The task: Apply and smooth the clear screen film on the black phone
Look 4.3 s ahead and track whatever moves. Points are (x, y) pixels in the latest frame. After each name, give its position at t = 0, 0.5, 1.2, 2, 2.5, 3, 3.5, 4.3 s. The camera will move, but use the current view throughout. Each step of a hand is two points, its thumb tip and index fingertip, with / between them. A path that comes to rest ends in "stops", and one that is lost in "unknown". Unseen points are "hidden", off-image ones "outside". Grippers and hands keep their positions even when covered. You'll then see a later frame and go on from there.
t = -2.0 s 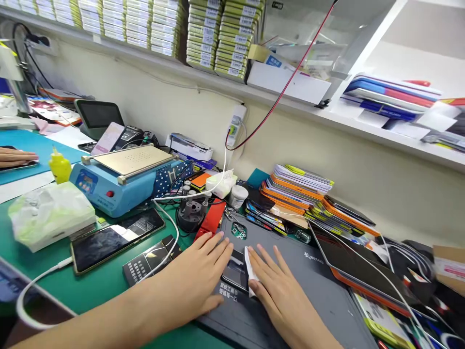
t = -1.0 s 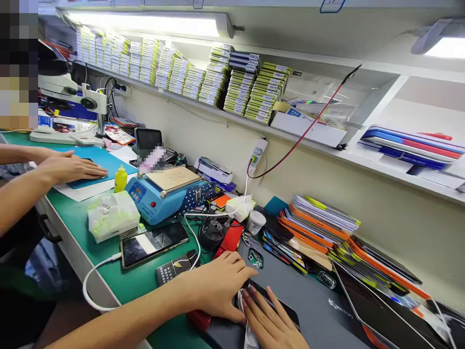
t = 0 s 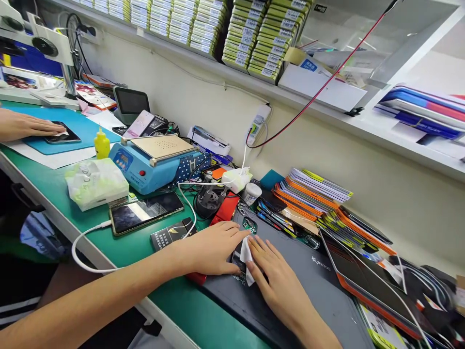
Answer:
white cleaning wipe: (248, 259) (241, 259) (239, 268) (235, 268) (237, 258) (262, 279) (295, 290) (252, 256)
left hand: (241, 274)/(251, 233) (232, 244)/(246, 228) (229, 241)/(242, 223) (231, 243)/(241, 230) (230, 244)/(241, 230) (231, 248)/(245, 238) (237, 272)/(251, 248) (237, 280)/(248, 238)
right hand: (246, 266)/(244, 242) (246, 267)/(239, 243) (246, 274)/(241, 251) (238, 274)/(236, 251) (236, 267)/(236, 245) (275, 287)/(265, 266) (307, 280)/(294, 277) (250, 243)/(252, 248)

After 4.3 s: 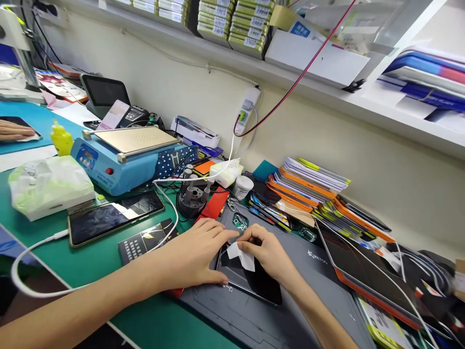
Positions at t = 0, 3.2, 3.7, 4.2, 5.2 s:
white cleaning wipe: (242, 255) (289, 270) stops
left hand: (224, 285)/(237, 236) (252, 254)/(237, 254) (254, 242)/(265, 240) (251, 299)/(261, 271) (249, 297)/(263, 288)

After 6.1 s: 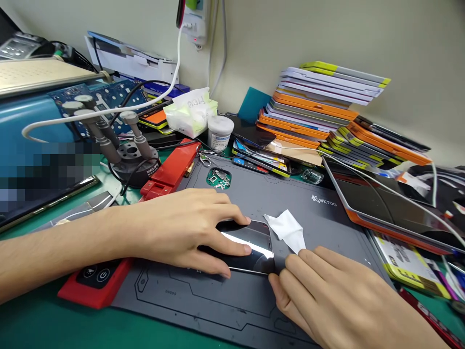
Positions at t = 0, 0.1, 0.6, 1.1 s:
right hand: (277, 273)/(294, 296) (277, 273)/(295, 296) (279, 273)/(292, 292) (279, 272)/(282, 275)

